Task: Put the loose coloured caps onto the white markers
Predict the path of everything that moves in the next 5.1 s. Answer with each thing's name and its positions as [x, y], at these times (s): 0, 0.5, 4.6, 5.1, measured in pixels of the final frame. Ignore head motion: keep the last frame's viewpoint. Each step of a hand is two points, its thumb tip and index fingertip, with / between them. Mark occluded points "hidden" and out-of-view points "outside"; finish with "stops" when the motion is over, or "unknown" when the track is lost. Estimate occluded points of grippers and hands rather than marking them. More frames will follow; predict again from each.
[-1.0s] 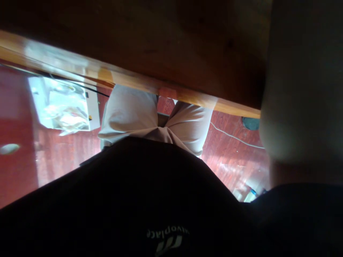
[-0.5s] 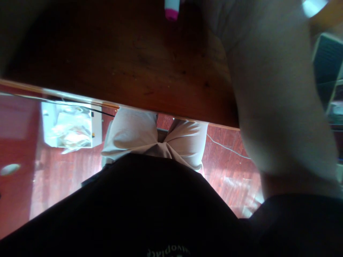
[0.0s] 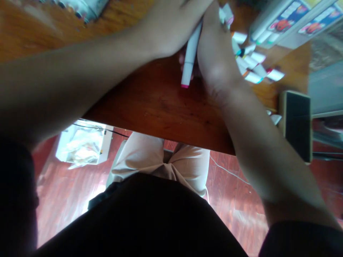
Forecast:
white marker with pink and red ends: [192, 49] [195, 28] hidden hidden
left hand: outside/[204, 34] outside/[195, 29] unknown
right hand: outside/[185, 39] outside/[179, 46] unknown

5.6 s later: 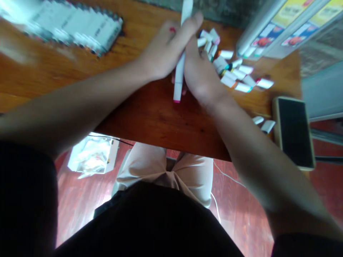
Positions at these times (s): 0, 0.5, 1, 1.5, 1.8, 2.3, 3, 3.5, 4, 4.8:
white marker with pink and red ends: [182, 49] [181, 59] [181, 67] [178, 60] [174, 47] [186, 28] outside outside outside [196, 22]
left hand: [201, 9]/[188, 49] [203, 13]/[185, 60] [203, 13]/[181, 62] outside/[180, 55] outside/[178, 38] outside/[172, 33] [190, 18]/[196, 18] [191, 34]/[196, 39] [198, 40]/[184, 53] [200, 34]/[180, 63]
right hand: [187, 28]/[171, 66] [182, 21]/[169, 71] [183, 20]/[170, 73] outside/[166, 61] outside/[166, 43] outside/[171, 14] outside outside/[195, 16] outside/[239, 10] [195, 18]/[199, 18]

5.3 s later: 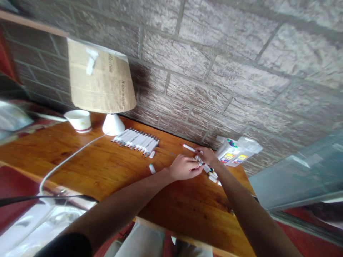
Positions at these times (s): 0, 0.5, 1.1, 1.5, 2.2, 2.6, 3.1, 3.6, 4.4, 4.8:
white marker with pink and red ends: [191, 149] [192, 151] [192, 151] [192, 151] [192, 151] [192, 151] [205, 142] [208, 149] [191, 153] [195, 153]
white cap with light blue end: [152, 168] [152, 168] [181, 167] [189, 165] stops
white cap with pale pink end: [152, 154] [153, 152] [154, 150] [152, 154] [186, 155] [188, 161] [189, 159] [189, 159] hidden hidden
left hand: [202, 166]/[194, 172] [175, 124]/[177, 139] [159, 147]/[154, 148] [157, 155]/[150, 155] [188, 158]/[183, 159] [192, 161]/[184, 162] [192, 153]/[186, 157] [199, 152]/[197, 153] [195, 144]/[194, 144] [200, 155]/[198, 152]
right hand: [197, 152]/[194, 153] [164, 161]/[165, 157] [180, 168]/[178, 167] [189, 165]/[186, 165] [202, 155]/[202, 151] [197, 153]/[195, 150] [205, 139]/[201, 136] [219, 146]/[213, 146] [187, 162]/[186, 159] [188, 161]/[185, 160]

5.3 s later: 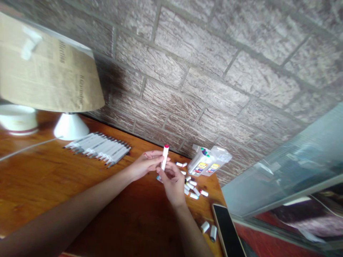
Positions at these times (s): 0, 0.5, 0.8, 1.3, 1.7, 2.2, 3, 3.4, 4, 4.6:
white marker with pink and red ends: [165, 158] [165, 163] [165, 167] [163, 166] [165, 167] [163, 168] [165, 169] [164, 169] [164, 169] [152, 177]
left hand: [166, 159]/[169, 157] [166, 157]/[169, 157] [165, 158]/[168, 159] [165, 159]/[170, 161] [166, 159]/[169, 160] [165, 159]/[170, 162] [166, 159]/[169, 161] [166, 159]/[168, 162] [164, 155]/[170, 161] [167, 158]/[170, 164]
right hand: [159, 168]/[161, 163] [161, 168]/[159, 165] [161, 169]/[159, 166] [166, 166]/[161, 172] [167, 165]/[160, 169] [165, 167]/[159, 170] [170, 163]/[159, 169] [170, 164]/[159, 169] [166, 165]/[159, 168] [152, 173]/[151, 183]

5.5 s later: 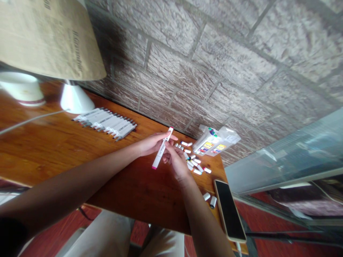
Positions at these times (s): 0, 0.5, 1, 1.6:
white marker with pink and red ends: [162, 148] [166, 148] [166, 148] [200, 127]
left hand: [171, 134]/[178, 140] [172, 137]/[176, 142] [169, 136]/[176, 143] [164, 121]/[168, 130]
right hand: [166, 142]/[163, 151] [169, 140]/[164, 148] [170, 143]/[164, 147] [198, 125]/[198, 122]

